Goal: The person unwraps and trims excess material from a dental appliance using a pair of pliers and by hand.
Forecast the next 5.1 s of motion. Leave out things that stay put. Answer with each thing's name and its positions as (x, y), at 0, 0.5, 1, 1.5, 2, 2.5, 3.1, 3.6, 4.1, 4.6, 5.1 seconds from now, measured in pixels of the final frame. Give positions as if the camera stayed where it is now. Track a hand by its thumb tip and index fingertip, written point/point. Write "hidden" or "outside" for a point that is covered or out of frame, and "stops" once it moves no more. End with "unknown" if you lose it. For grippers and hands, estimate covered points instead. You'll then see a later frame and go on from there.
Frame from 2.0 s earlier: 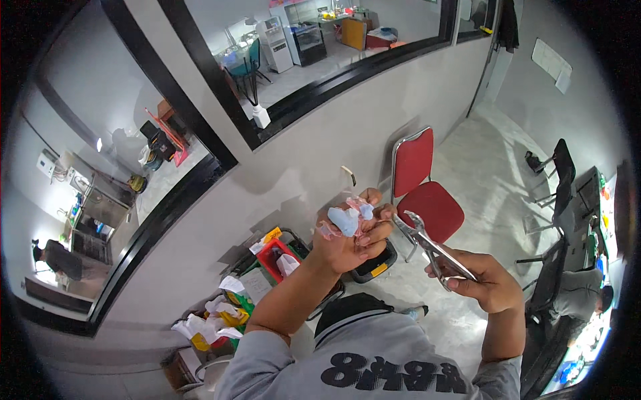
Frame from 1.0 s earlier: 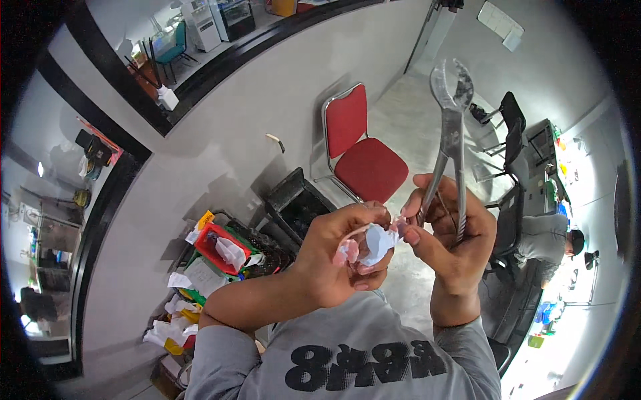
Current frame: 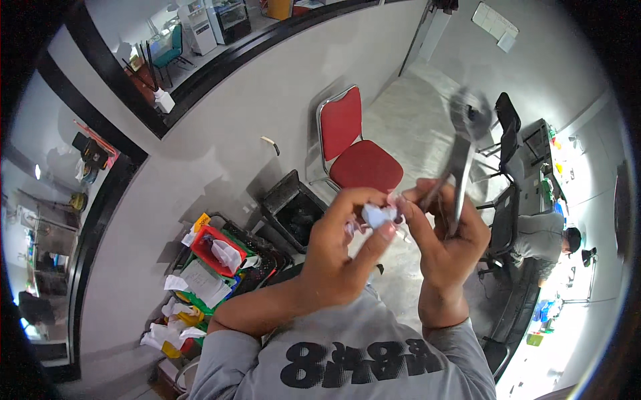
metal pliers: (460, 158) (443, 169) (466, 181) (425, 179) (420, 190) (414, 199) (398, 169) (356, 229) (355, 232) (352, 230) (347, 222)
pink dental appliance with blue plaster: (377, 215) (366, 222) (377, 240) (375, 227) (372, 215) (374, 219) (371, 209) (349, 180) (352, 182) (345, 185) (333, 194)
left hand: (396, 236)/(388, 201) (373, 231)/(377, 207) (383, 246)/(385, 212) (370, 224)/(370, 217) (368, 218)/(369, 208) (366, 220)/(368, 213) (365, 212)/(371, 192) (327, 181)/(339, 166) (329, 189)/(341, 173) (330, 190)/(343, 178) (322, 192)/(334, 184)
right hand: (404, 204)/(422, 178) (399, 218)/(410, 189) (406, 230)/(415, 202) (394, 219)/(402, 195) (386, 225)/(400, 196) (385, 225)/(399, 200) (389, 214)/(395, 189) (373, 264)/(352, 233) (376, 261)/(352, 237) (368, 248)/(347, 235) (353, 252)/(342, 250)

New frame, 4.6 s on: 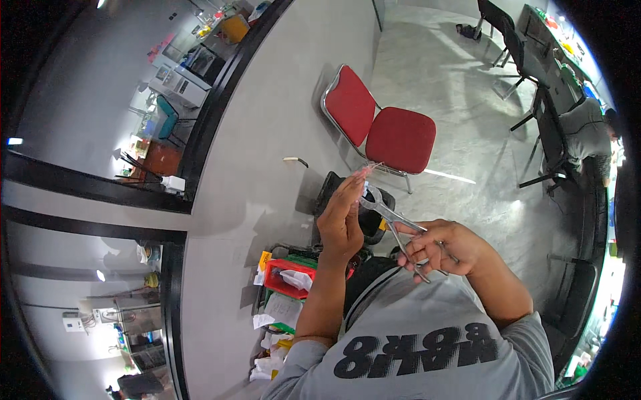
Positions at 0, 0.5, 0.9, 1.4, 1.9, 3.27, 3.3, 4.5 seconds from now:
metal pliers: (394, 221) (387, 215) (379, 218) (373, 222) (371, 237) (389, 255) (389, 255) (380, 239)
pink dental appliance with blue plaster: (367, 181) (362, 193) (347, 189) (350, 197) (349, 200) (336, 202) (336, 202) (332, 192)
left hand: (355, 193)/(362, 175) (350, 196)/(359, 182) (332, 189)/(336, 177) (337, 204)/(333, 193) (326, 211)/(330, 204) (335, 229)/(339, 231) (335, 228)/(340, 231) (330, 213)/(338, 209)
right hand: (416, 234)/(392, 226) (403, 243)/(392, 243) (398, 244)/(382, 233) (399, 246)/(377, 233) (399, 267)/(373, 239) (419, 287)/(392, 271) (418, 287)/(391, 270) (399, 286)/(385, 276)

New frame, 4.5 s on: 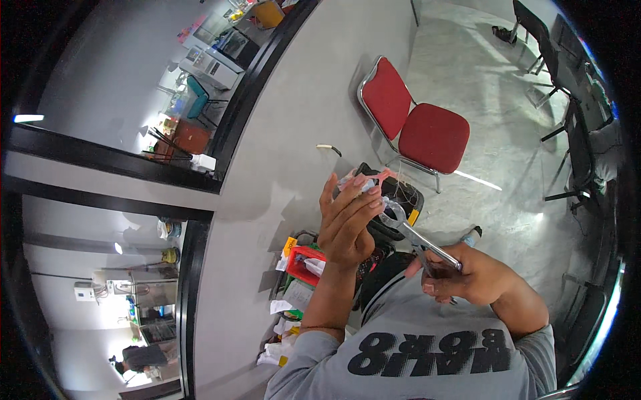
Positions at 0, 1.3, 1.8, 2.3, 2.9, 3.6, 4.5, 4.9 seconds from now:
metal pliers: (414, 237) (410, 224) (408, 222) (410, 223) (408, 221) (410, 220) (443, 253) (413, 237)
pink dental appliance with blue plaster: (372, 184) (396, 185) (398, 183) (396, 184) (395, 182) (382, 185) (378, 187) (387, 189)
left hand: (367, 206)/(375, 203) (374, 198)/(377, 175) (376, 195)/(381, 176) (376, 194)/(379, 178) (378, 193)/(381, 178) (361, 189)/(362, 174) (352, 187)/(359, 166) (366, 205)/(362, 171)
right hand: (426, 287)/(414, 275) (428, 252)/(405, 237) (420, 254)/(398, 231) (424, 250)/(403, 234) (413, 258)/(398, 252) (427, 253)/(403, 239) (472, 296)/(441, 260) (466, 296)/(421, 247)

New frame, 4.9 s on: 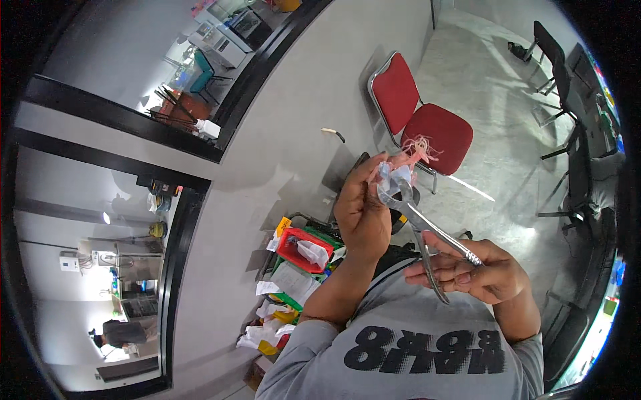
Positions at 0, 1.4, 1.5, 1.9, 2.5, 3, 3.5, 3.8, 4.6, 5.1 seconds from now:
metal pliers: (419, 223) (416, 215) (414, 212) (410, 203) (425, 206) (418, 228) (437, 234) (439, 227) (421, 212) (416, 210)
pink dental appliance with blue plaster: (399, 172) (392, 174) (388, 175) (381, 171) (377, 174) (384, 182) (386, 188) (395, 183) (406, 166) (406, 161)
left hand: (377, 185)/(375, 152) (375, 187)/(383, 170) (372, 184)/(381, 167) (365, 178)/(368, 162) (355, 162)/(367, 152) (363, 168)/(373, 157) (361, 171)/(375, 149) (398, 196)/(381, 148) (404, 188)/(399, 154) (397, 180)/(395, 150)
right hand: (467, 288)/(425, 235) (455, 239)/(421, 241) (449, 234)/(419, 238) (432, 231)/(417, 237) (448, 256)/(426, 209) (456, 279)/(426, 234) (484, 291)/(444, 247) (485, 287)/(447, 240) (461, 266)/(426, 229) (436, 264)/(410, 233)

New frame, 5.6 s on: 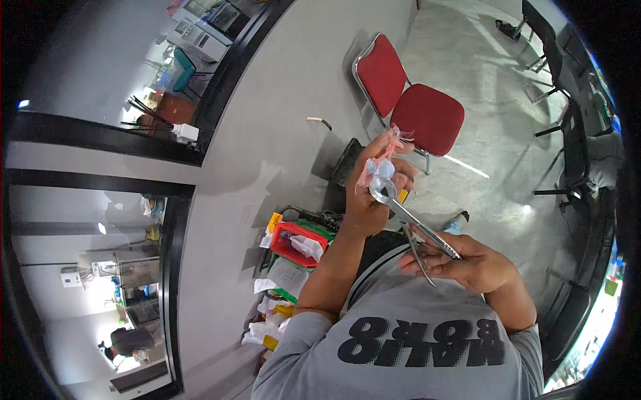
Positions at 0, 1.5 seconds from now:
metal pliers: (404, 215) (442, 199)
pink dental appliance with blue plaster: (381, 165) (359, 159)
left hand: (407, 175)/(392, 132) (372, 161)/(363, 156)
right hand: (434, 272)/(409, 230) (458, 233)/(451, 218)

